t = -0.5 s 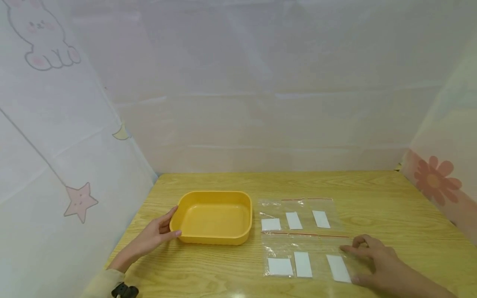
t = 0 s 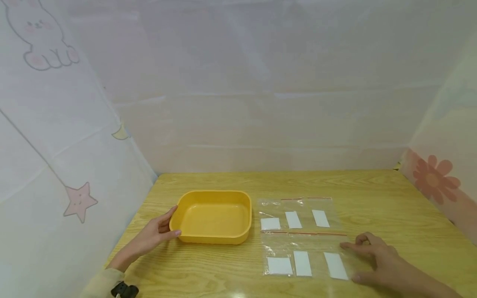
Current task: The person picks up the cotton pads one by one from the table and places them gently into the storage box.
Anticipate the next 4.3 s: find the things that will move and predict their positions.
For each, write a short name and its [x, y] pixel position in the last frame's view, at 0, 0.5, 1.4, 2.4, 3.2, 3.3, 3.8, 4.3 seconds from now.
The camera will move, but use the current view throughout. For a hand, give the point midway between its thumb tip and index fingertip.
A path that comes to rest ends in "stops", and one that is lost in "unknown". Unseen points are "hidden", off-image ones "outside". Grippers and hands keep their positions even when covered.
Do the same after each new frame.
clear zip bag with white cotton pad: [338, 259] [339, 258] [337, 258] [336, 255] [337, 253] [337, 253] [332, 245] [298, 218]
right hand: [352, 261] [353, 265] [344, 265] [342, 264] [341, 257] [340, 257] [337, 241] [304, 216]

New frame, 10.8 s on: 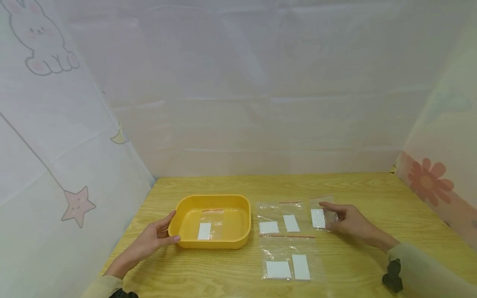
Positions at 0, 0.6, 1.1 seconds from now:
clear zip bag with white cotton pad: [323, 214] [310, 201] [268, 195]
right hand: [328, 215] [316, 202] [274, 197]

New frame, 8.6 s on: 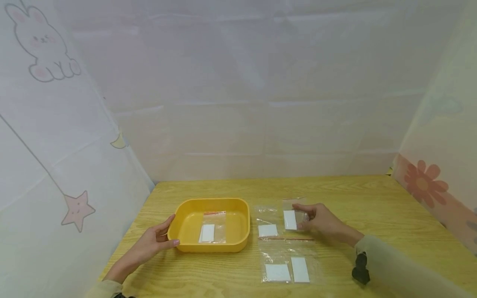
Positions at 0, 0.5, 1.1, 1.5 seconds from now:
clear zip bag with white cotton pad: [294, 214] [287, 204] [244, 201] [222, 211]
right hand: [300, 216] [292, 204] [248, 200] [225, 210]

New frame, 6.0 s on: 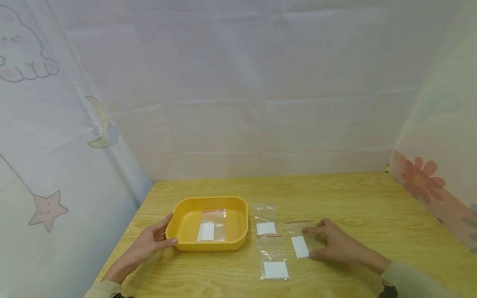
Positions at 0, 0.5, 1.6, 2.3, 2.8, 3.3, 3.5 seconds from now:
clear zip bag with white cotton pad: [303, 240] [302, 240] [303, 238] [303, 235] [302, 235] [286, 217] [269, 209]
right hand: [311, 245] [311, 242] [313, 241] [311, 231] [308, 233] [291, 213] [274, 206]

